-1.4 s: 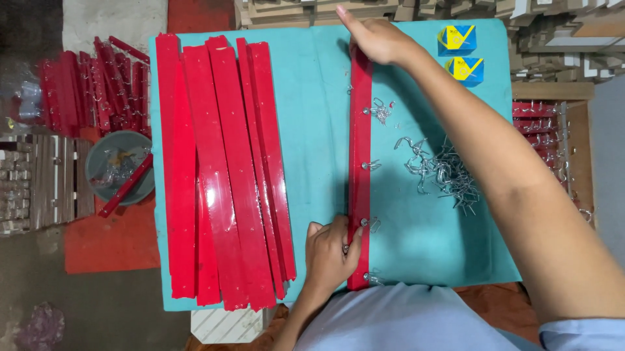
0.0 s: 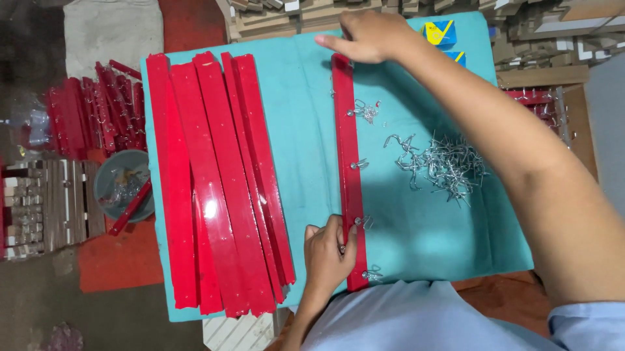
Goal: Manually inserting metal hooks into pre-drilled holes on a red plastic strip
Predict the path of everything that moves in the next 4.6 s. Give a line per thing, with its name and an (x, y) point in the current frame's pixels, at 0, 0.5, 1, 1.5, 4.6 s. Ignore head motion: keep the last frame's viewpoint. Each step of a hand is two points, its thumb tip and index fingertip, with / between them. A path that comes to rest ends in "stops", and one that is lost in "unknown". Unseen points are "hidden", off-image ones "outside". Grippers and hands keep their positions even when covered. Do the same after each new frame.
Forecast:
red strip with metal hooks: (350, 172) (352, 171) (354, 174) (355, 173) (385, 154)
left hand: (352, 228)/(346, 234) (355, 226)/(347, 224) (365, 226)/(347, 223) (366, 222)/(346, 224) (400, 77)/(390, 72)
right hand: (320, 43)/(353, 37) (373, 60)/(379, 61) (372, 73)/(362, 74) (360, 68)/(365, 69) unknown

